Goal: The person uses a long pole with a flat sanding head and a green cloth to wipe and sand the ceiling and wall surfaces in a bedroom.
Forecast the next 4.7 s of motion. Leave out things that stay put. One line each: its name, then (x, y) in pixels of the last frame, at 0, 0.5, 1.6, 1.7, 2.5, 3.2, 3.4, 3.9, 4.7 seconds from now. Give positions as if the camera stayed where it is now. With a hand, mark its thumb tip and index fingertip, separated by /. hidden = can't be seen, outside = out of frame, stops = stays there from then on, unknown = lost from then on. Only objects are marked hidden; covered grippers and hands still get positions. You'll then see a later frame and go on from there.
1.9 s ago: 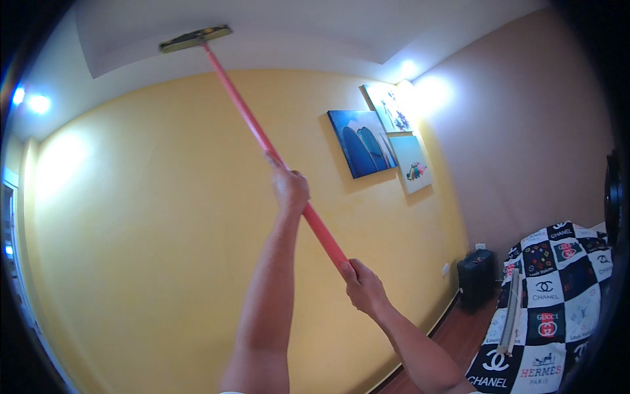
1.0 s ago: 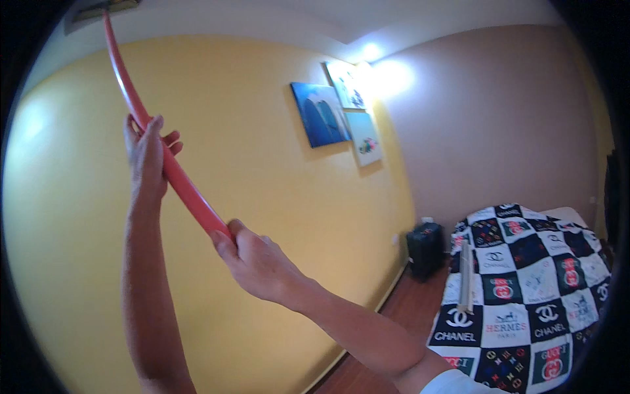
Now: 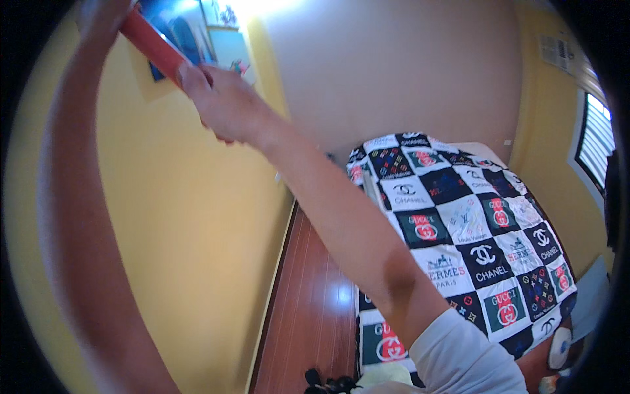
long red pole with flat head and green cloth: (136, 28) (176, 19) (346, 47) (363, 44) (365, 6) outside outside outside (306, 5)
right hand: (185, 68)/(195, 94) (222, 101)/(224, 119) (340, 138)/(349, 127) (351, 127)/(359, 119) (367, 15)/(365, 15) outside outside outside (309, 15)/(315, 12)

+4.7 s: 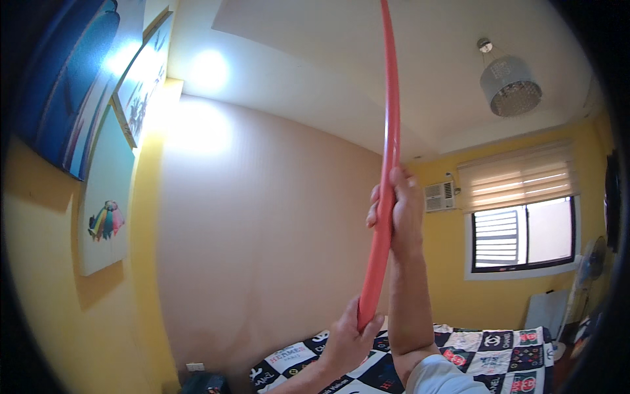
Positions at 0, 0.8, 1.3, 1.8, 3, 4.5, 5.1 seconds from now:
long red pole with flat head and green cloth: (392, 143) (375, 117) (368, 191) (354, 202) (319, 184) (290, 192) (243, 164)
left hand: (377, 317)/(365, 305) (349, 268)/(339, 265) (350, 323)/(340, 317) (371, 329)/(364, 322) (314, 286)/(307, 282) (242, 272)/(226, 262) (187, 248)/(172, 228)
right hand: (396, 169)/(384, 166) (381, 129)/(372, 123) (372, 216)/(357, 226) (364, 221)/(355, 215) (315, 193)/(328, 184) (314, 173)/(296, 176) (271, 138)/(254, 144)

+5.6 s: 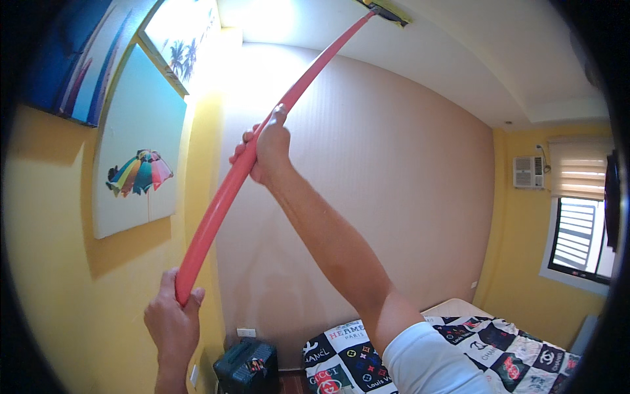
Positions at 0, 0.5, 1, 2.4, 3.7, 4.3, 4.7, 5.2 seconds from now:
long red pole with flat head and green cloth: (283, 106) (278, 150) (266, 159) (410, 177) (306, 158) (316, 218) (324, 225) (363, 217)
left hand: (198, 292)/(178, 274) (235, 280)/(224, 269) (246, 269)/(236, 260) (376, 336)/(376, 327) (293, 369)/(290, 359) (307, 392)/(303, 385) (315, 358)/(318, 362) (333, 307)/(328, 315)
right hand: (286, 109)/(259, 129) (276, 156)/(262, 172) (266, 168)/(259, 182) (393, 227)/(395, 225) (277, 256)/(284, 254) (298, 281)/(301, 275) (316, 261)/(324, 253) (355, 224)/(370, 217)

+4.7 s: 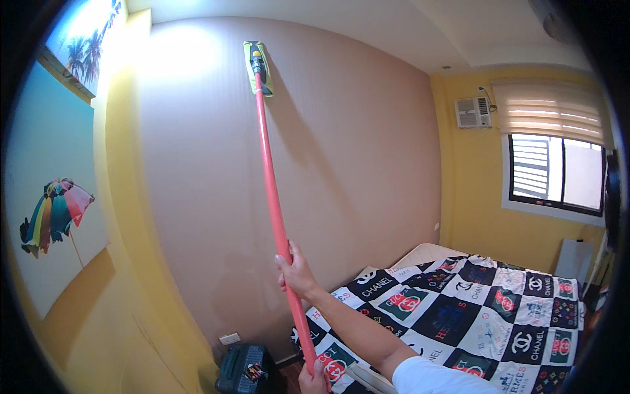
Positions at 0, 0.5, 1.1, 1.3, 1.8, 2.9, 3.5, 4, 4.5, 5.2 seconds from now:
long red pole with flat head and green cloth: (275, 209) (318, 188) (220, 216) (223, 241) (350, 249) (331, 158) (237, 187) (156, 227) (211, 271) (237, 348)
left hand: (316, 362)/(322, 363) (316, 303)/(313, 312) (271, 366)/(270, 367) (332, 388)/outside (338, 369)/(333, 366) (353, 245)/(345, 246) (286, 328)/(277, 316) (202, 337)/(210, 337) (226, 265)/(209, 266) (297, 393)/(283, 389)
right hand: (278, 255)/(284, 242) (309, 197)/(325, 185) (218, 256)/(234, 225) (248, 313)/(249, 279) (339, 278)/(353, 262) (326, 172)/(334, 161) (237, 238)/(252, 201) (183, 301)/(183, 303) (310, 393)/outside outside

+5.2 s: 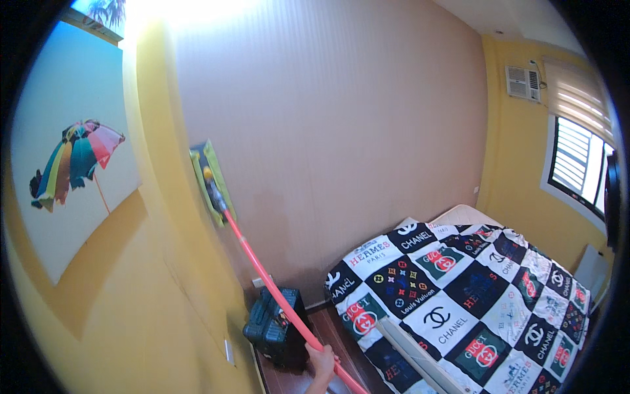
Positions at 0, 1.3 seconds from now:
long red pole with flat head and green cloth: (274, 291) (341, 174)
left hand: (329, 344)/(315, 338) (355, 188)/(344, 179)
right hand: outside (406, 334)/(406, 335)

